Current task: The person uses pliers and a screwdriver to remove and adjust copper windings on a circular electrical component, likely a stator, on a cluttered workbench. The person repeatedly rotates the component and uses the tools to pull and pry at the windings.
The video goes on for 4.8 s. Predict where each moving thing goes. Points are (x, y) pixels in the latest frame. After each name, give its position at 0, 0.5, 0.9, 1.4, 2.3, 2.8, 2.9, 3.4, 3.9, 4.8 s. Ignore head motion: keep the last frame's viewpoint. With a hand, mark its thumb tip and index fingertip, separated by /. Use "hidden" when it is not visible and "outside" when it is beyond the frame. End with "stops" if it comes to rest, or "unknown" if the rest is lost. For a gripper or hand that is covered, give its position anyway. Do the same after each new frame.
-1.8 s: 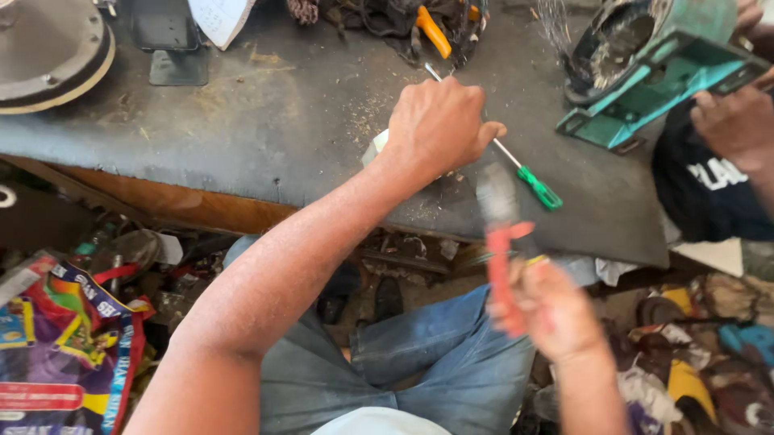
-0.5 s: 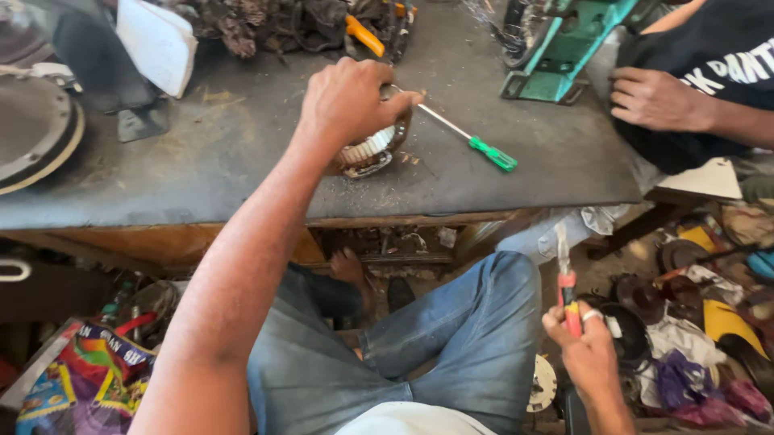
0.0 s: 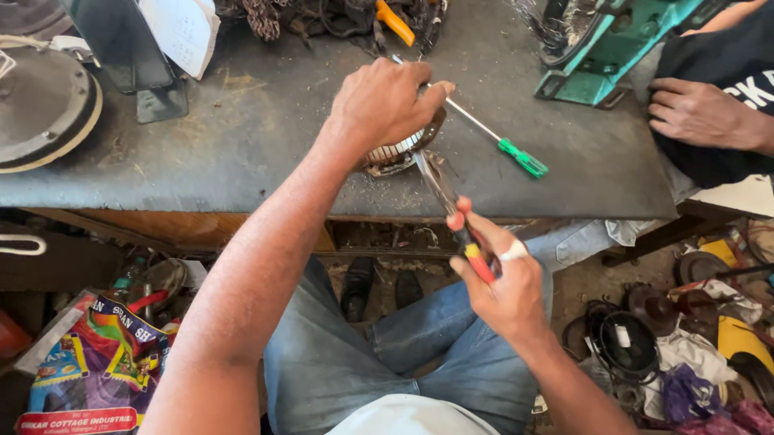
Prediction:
round slotted metal stator: (399, 138) (393, 147) (393, 138) (389, 125) (395, 119) (380, 112) stops
red-handled pliers: (461, 221) (423, 174) (467, 199) (432, 188) (559, 132) (559, 132) (559, 132) (547, 136) (589, 246) (735, 303)
green-handled long screwdriver: (486, 132) (486, 132) (486, 132) (486, 132) (480, 118) (544, 263) (537, 262) (584, 209) (575, 202) (561, 199)
left hand: (445, 87)/(418, 92) (439, 85)/(416, 89) (446, 88)/(416, 91) (442, 79)/(407, 83) (444, 84)/(413, 75) (442, 170)/(439, 115) (520, 278)/(539, 215) (555, 216)/(594, 202) (554, 207)/(594, 184) (561, 205)/(572, 191)
right hand: (464, 269)/(476, 229) (439, 223)/(426, 176) (478, 234)/(472, 185) (474, 228)/(450, 189) (510, 164)/(514, 129) (590, 282)/(597, 257) (590, 285)/(597, 261) (550, 175)/(574, 135) (578, 268)/(575, 231) (667, 301)/(697, 271)

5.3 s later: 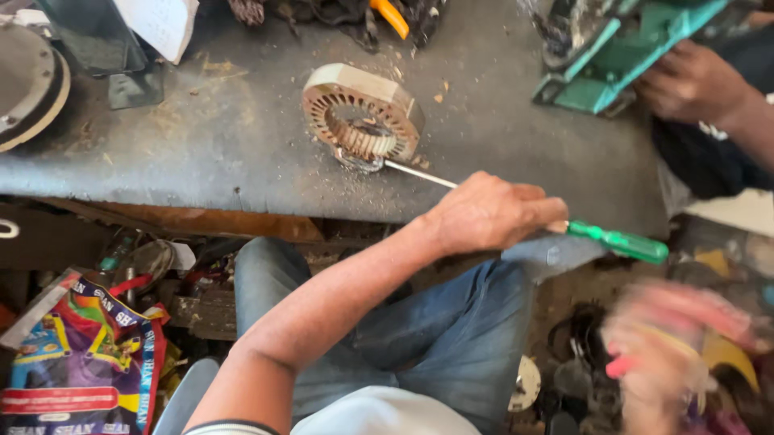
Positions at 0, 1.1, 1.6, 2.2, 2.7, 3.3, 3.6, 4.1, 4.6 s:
round slotted metal stator: (362, 115) (366, 115) (410, 135) (444, 148) (401, 149) (396, 151) (414, 156) (408, 139) (412, 136)
red-handled pliers: (677, 320) (553, 170) stops
green-handled long screwdriver: (535, 214) (436, 241) (438, 254) (414, 290) (475, 296) (483, 272) (501, 260) (482, 250) (441, 237)
left hand: (535, 229)/(542, 218) (393, 55)/(358, 79) (432, 64)/(406, 90) (446, 88)/(412, 116) (402, 75)/(375, 106) (403, 102)/(382, 127) (431, 110)/(408, 134) (413, 62)/(395, 91) (401, 83)/(387, 114)
right hand: (604, 324)/(614, 289) (458, 282)/(459, 273) (449, 294)/(439, 291) (435, 324)/(409, 333) (497, 355)/(497, 320) (532, 333)/(526, 299) (564, 340)/(542, 292) (533, 303)/(513, 262) (444, 256)/(424, 237)

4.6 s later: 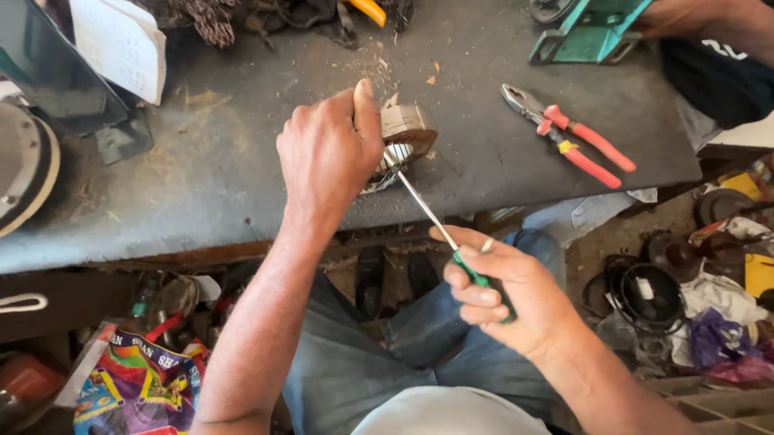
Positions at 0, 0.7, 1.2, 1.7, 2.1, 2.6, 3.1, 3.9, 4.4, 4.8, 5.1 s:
round slotted metal stator: (392, 140) (389, 151) (377, 141) (381, 148) (397, 158) (385, 184) (404, 135) (399, 165) (398, 162) (400, 161) (402, 157)
red-handled pliers: (564, 132) (564, 132) (544, 125) (477, 249) (463, 228) (427, 251) (413, 222) (438, 246) (420, 254) (423, 253) (459, 248)
green-handled long screwdriver: (447, 239) (570, 233) (472, 97) stops
left hand: (367, 85)/(361, 119) (361, 65)/(346, 105) (350, 67)/(347, 104) (361, 93)/(358, 121) (377, 118)/(370, 141) (418, 182)/(387, 148) (453, 88)/(404, 104) (400, 123)/(375, 148) (397, 131)/(368, 173) (399, 131)/(369, 171) (397, 128)/(374, 164)
right hand: (455, 258)/(430, 240) (612, 294)/(603, 256) (544, 157)/(558, 145) (505, 278)/(480, 233) (490, 246)/(463, 250) (430, 265)/(420, 264) (425, 257)/(439, 224) (437, 301)/(446, 284) (470, 278)/(462, 303) (423, 292)/(412, 287) (445, 281)/(458, 249)

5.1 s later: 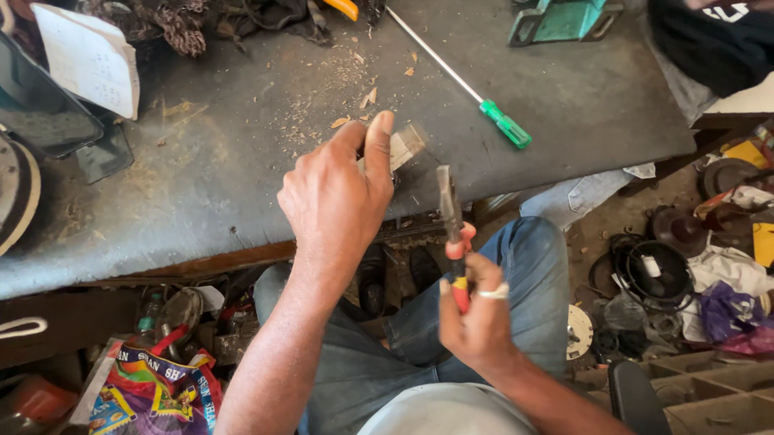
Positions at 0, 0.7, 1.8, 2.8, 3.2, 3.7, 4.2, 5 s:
round slotted metal stator: (392, 150) (395, 146) (383, 128) (369, 138) (372, 136) (369, 137) (373, 141) (389, 119)
red-handled pliers: (457, 242) (435, 239) (416, 220) (438, 210) (420, 226) (434, 220) (431, 221) (435, 202)
left hand: (385, 120)/(364, 159) (380, 116)/(362, 147) (374, 93)/(363, 126) (360, 77)/(352, 110) (366, 74)/(362, 85) (357, 74)/(351, 101) (397, 121)/(356, 118) (438, 85)/(396, 67)
right hand: (445, 276)/(457, 243) (446, 286)/(445, 252) (431, 267)/(428, 244) (467, 257)/(457, 225) (445, 276)/(430, 245) (459, 257)/(444, 247) (441, 223)/(428, 218) (430, 208)/(429, 193)

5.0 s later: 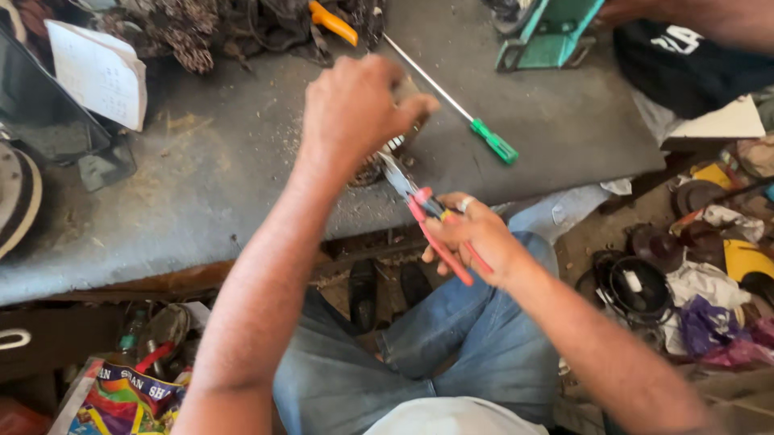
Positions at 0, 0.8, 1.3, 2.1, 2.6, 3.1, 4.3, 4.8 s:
round slotted metal stator: (385, 135) (391, 120) (363, 139) (363, 129) (340, 114) (337, 119) stops
red-handled pliers: (427, 213) (407, 182) (394, 201) (393, 182) (391, 168) (380, 177) (387, 172) (389, 202)
left hand: (429, 106)/(391, 90) (433, 89)/(391, 73) (387, 120)/(346, 107) (394, 95)/(356, 92) (367, 72)/(339, 78) (374, 96)/(334, 77) (363, 96)/(327, 66) (362, 85)/(324, 79)
right hand: (423, 218)/(421, 205) (427, 212)/(432, 183) (413, 243)/(408, 229) (418, 222)/(412, 202) (415, 214)/(400, 193) (390, 196)/(379, 182) (416, 218)/(404, 190) (435, 226)/(426, 228)

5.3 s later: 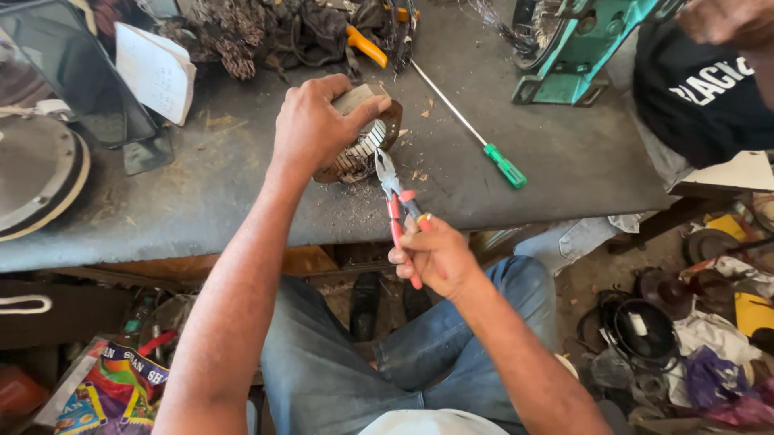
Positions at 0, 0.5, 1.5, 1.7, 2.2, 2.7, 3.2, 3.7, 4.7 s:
round slotted metal stator: (360, 133) (381, 157) (380, 162) (383, 159) (386, 152) (386, 155) (383, 158) (393, 160) (399, 140)
red-handled pliers: (400, 210) (413, 242) (414, 247) (419, 247) (409, 241) (404, 239) (442, 231) (445, 227) (425, 217)
left hand: (387, 104)/(354, 101) (411, 142)/(381, 115) (410, 142)/(377, 130) (410, 143)/(375, 136) (410, 142)/(385, 127) (407, 138)/(384, 123) (413, 139)/(379, 127) (423, 154)/(388, 134) (426, 121)/(389, 123)
right hand: (412, 242)/(421, 234) (399, 286)/(399, 261) (425, 265)/(418, 266) (424, 265)/(414, 261) (396, 280)/(396, 270) (403, 280)/(418, 265) (446, 283)/(454, 260) (472, 274)/(464, 250) (427, 250)/(426, 231)

